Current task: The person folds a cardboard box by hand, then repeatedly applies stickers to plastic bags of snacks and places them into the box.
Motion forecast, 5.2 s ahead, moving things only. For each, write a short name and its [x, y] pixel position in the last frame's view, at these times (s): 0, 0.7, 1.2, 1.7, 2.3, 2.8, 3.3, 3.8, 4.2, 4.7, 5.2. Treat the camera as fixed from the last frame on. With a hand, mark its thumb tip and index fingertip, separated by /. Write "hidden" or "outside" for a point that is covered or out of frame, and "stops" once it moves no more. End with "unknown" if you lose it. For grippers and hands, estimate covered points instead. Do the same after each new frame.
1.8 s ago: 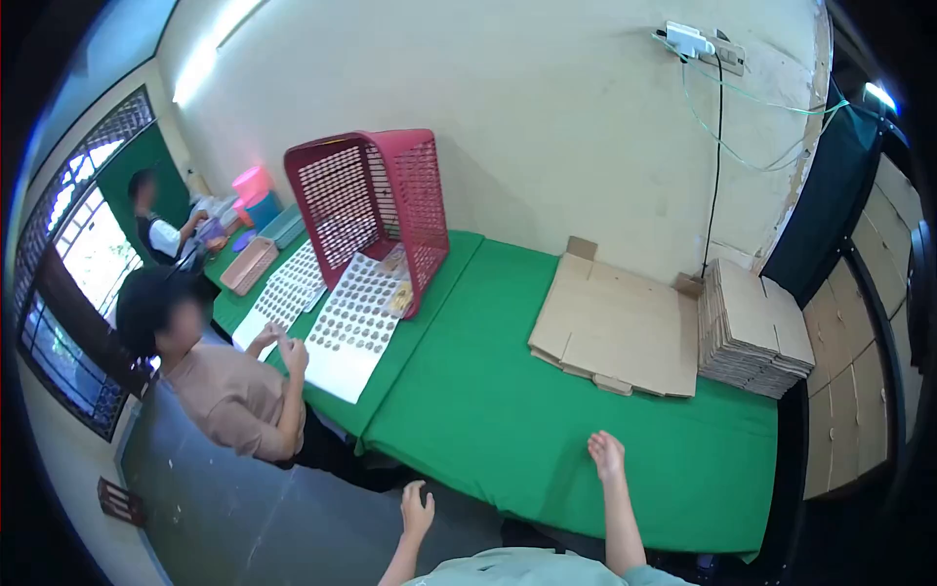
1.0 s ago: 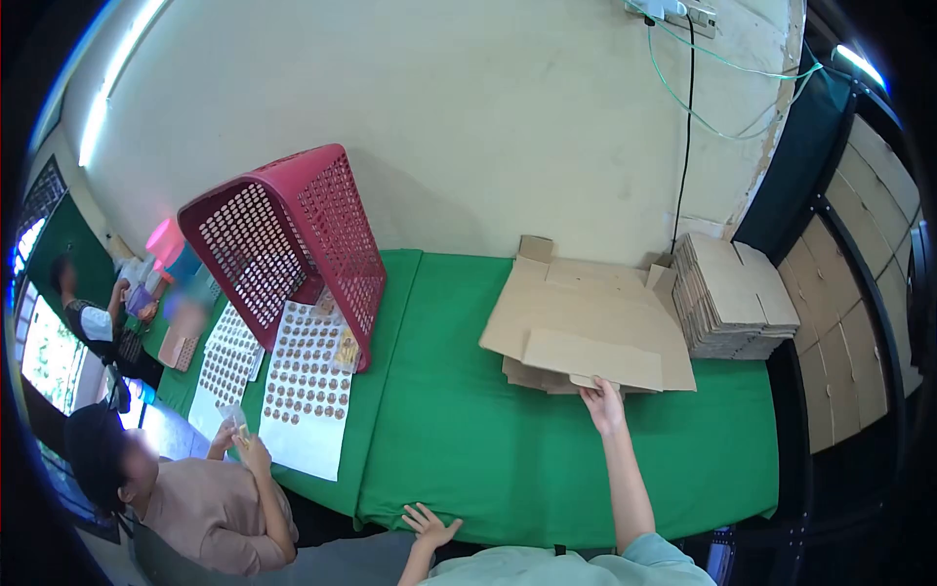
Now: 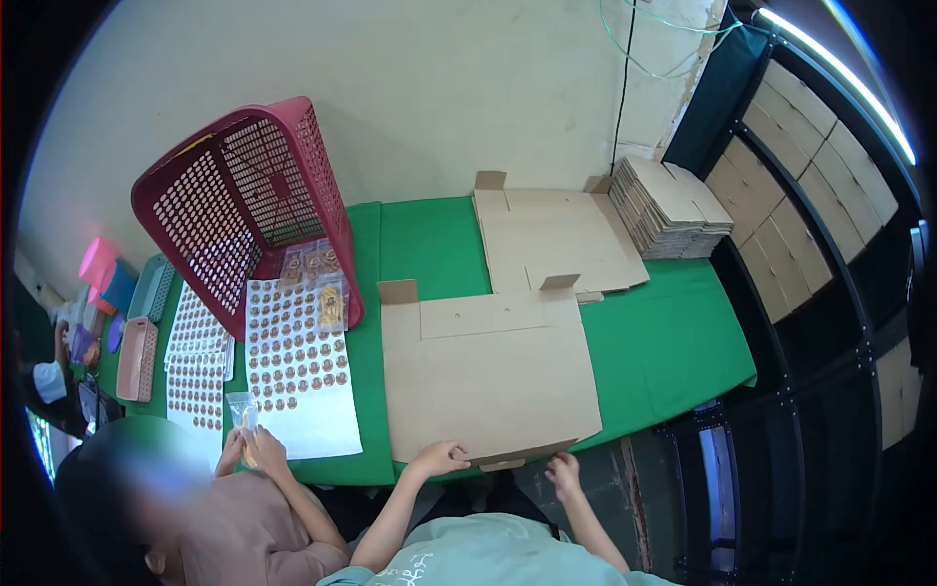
brown cardboard folding box: [490, 381] [508, 392] [510, 394] [509, 376] [495, 363] [500, 353] [509, 355] [519, 361] stops
left hand: [467, 462]/[462, 449] [498, 494]/[506, 472] [487, 478]/[481, 463] [501, 479]/[495, 462] [508, 468]/[485, 441] [497, 466]/[475, 445] [409, 449]/[393, 442] [461, 427]/[443, 425] [460, 426]/[449, 426] [461, 428]/[441, 430] [445, 427]/[438, 425]
right hand: [553, 458]/[555, 452] [577, 436]/[576, 442] [617, 361]/[606, 373] [609, 186]/[593, 179] [497, 308]/[493, 286] [525, 348]/[528, 326] [616, 397]/[617, 390] [581, 401]/[585, 392] [573, 404]/[582, 395] [571, 404]/[589, 393] [587, 398]/[585, 397]

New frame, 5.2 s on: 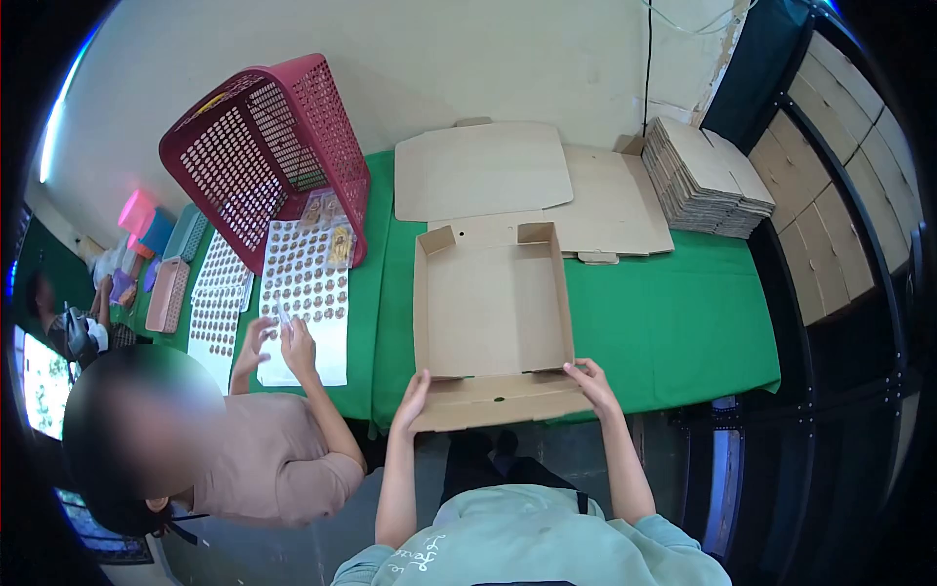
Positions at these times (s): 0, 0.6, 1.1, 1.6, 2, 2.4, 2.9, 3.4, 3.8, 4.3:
brown cardboard folding box: [493, 308] [497, 309] [495, 305] [494, 307] [483, 327] [458, 319] [444, 317] [444, 313] [457, 321] [469, 324]
left hand: [418, 368]/[419, 368] [434, 373]/[424, 371] [479, 401]/[461, 380] [472, 396]/[465, 386] [446, 391]/[436, 364] [398, 332]/[380, 312] [384, 340]/[367, 317] [380, 330]/[365, 311] [343, 281]/[335, 275] [328, 256]/[335, 256]
right hand: [571, 362]/[573, 362] [573, 358]/[591, 351] [538, 383]/[536, 371] [545, 383]/[537, 375] [517, 395]/[518, 377] [494, 330]/[529, 298] [489, 331]/[517, 305] [519, 324]/[538, 313] [524, 325]/[543, 312] [537, 327]/[553, 312]

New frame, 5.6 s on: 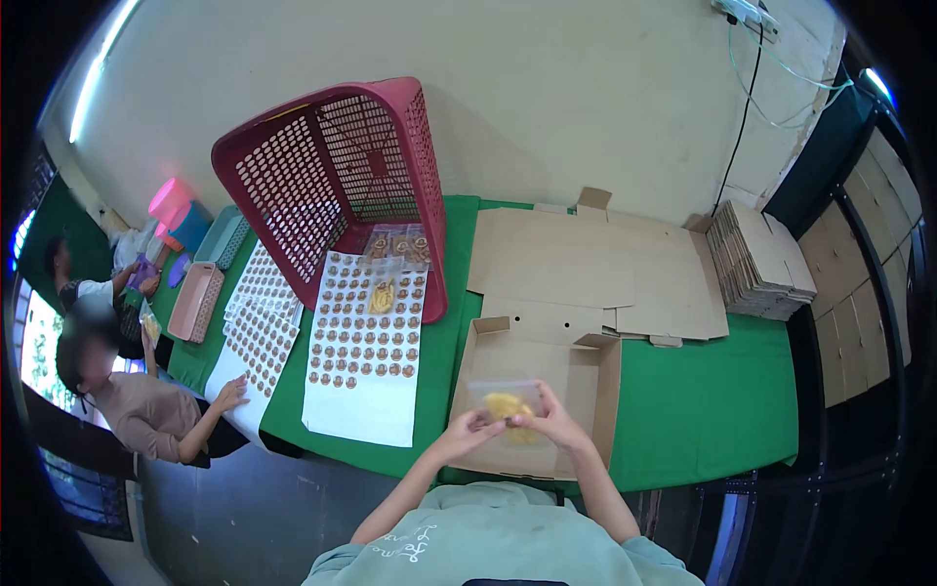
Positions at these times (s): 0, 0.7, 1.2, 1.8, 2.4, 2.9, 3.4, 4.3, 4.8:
clear bag of yellow snack sticks: [507, 404] [554, 423] [585, 429] [589, 416] [577, 419] [576, 429] [594, 404] [606, 399] [597, 401]
left hand: [497, 422]/[496, 409] [561, 434]/[558, 423] [591, 442]/[590, 433] [596, 441]/[592, 425] [579, 432]/[579, 427] [580, 428]/[578, 426] [608, 412]/[605, 401] [617, 420]/[613, 404] [608, 414]/[604, 404]
right hand: [518, 409]/[520, 389] [569, 426]/[563, 421] [611, 423]/[601, 435] [612, 417]/[609, 417] [590, 429]/[583, 421] [590, 432]/[586, 428] [622, 405]/[610, 402] [627, 410]/[629, 404] [612, 417]/[616, 401]

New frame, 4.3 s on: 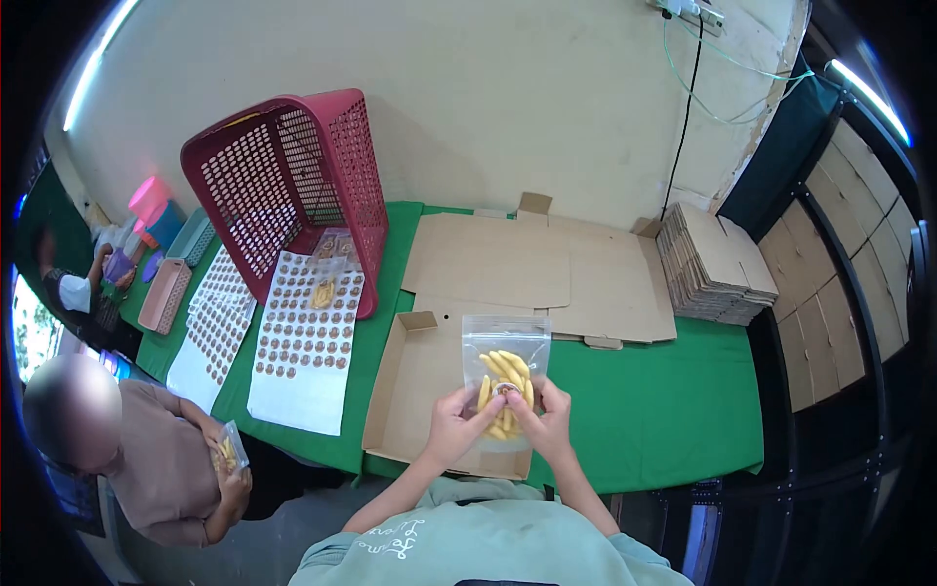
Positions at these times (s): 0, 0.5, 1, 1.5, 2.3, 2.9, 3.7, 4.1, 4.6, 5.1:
clear bag of yellow snack sticks: [505, 387] [496, 389] [474, 389] [461, 390] [466, 413] [458, 412] [494, 387] [478, 382] [476, 389] [497, 381]
left hand: [498, 402]/[498, 386] [489, 395]/[489, 386] [465, 391]/[468, 389] [455, 401]/[455, 395] [466, 415]/[463, 416] [457, 418]/[455, 413] [482, 387]/[481, 385] [465, 380]/[464, 375] [470, 393]/[462, 374] [487, 388]/[482, 374]
right hand: [511, 393]/[516, 387] [496, 399]/[504, 385] [479, 409]/[486, 389] [472, 387]/[468, 391] [474, 411]/[472, 399] [469, 423]/[468, 407] [497, 397]/[500, 381] [486, 402]/[486, 385] [478, 391]/[477, 383] [505, 379]/[506, 378]

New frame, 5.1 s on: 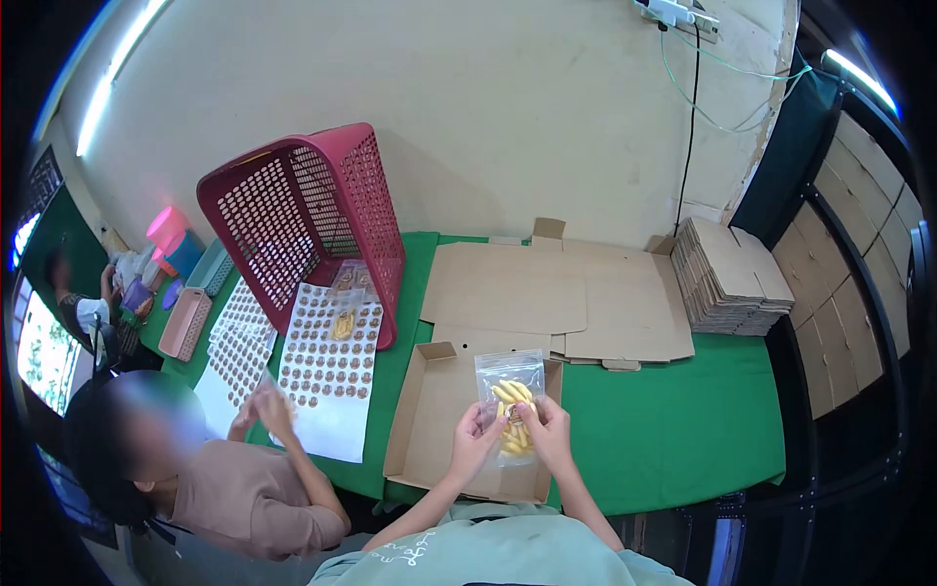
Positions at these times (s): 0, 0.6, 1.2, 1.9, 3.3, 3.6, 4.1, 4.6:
clear bag of yellow snack sticks: [512, 410] [499, 425] [466, 446] [442, 442] [419, 449] [473, 442] [461, 427] [455, 444]
left hand: [502, 417]/[498, 403] [475, 390]/[481, 395] [476, 414]/[474, 415] [448, 399]/[443, 403] [418, 412]/[416, 419] [462, 433]/[452, 408] [461, 459]/[461, 449] [452, 465]/[480, 460]
right hand: [521, 407]/[522, 407] [501, 442]/[517, 411] [487, 416]/[493, 415] [484, 438]/[484, 439] [447, 470]/[462, 472] [508, 448]/[499, 447] [515, 441]/[508, 438] [475, 465]/[479, 482]

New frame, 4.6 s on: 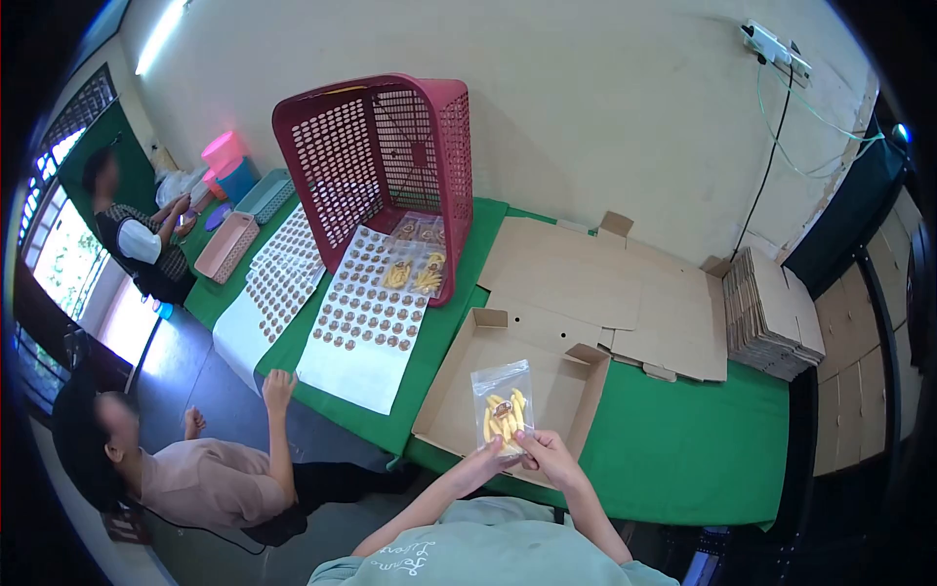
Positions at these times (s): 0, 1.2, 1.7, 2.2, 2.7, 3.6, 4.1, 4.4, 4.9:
clear bag of yellow snack sticks: [504, 412] [465, 388] [429, 372] [465, 389] [448, 409] [457, 416] [453, 409] [450, 418] [450, 418]
clear bag of yellow snack sticks: [429, 274] [429, 274] [429, 274] [429, 274] [429, 274] [425, 266] [428, 290] [408, 310] [437, 342]
left hand: [496, 432]/[522, 433] [459, 395]/[463, 391] [425, 377]/[433, 376] [395, 336]/[401, 333] [395, 363]/[400, 358] [406, 287]/[410, 289] [413, 309]/[411, 314] [385, 333]/[388, 332] [394, 364]/[415, 351]
right hand: [520, 437]/[518, 455] [469, 389]/[472, 387] [430, 375]/[437, 371] [466, 388]/[484, 389] [454, 409]/[464, 390] [453, 416]/[457, 408] [449, 407]/[455, 404] [451, 356]/[455, 357] [425, 328]/[429, 324]

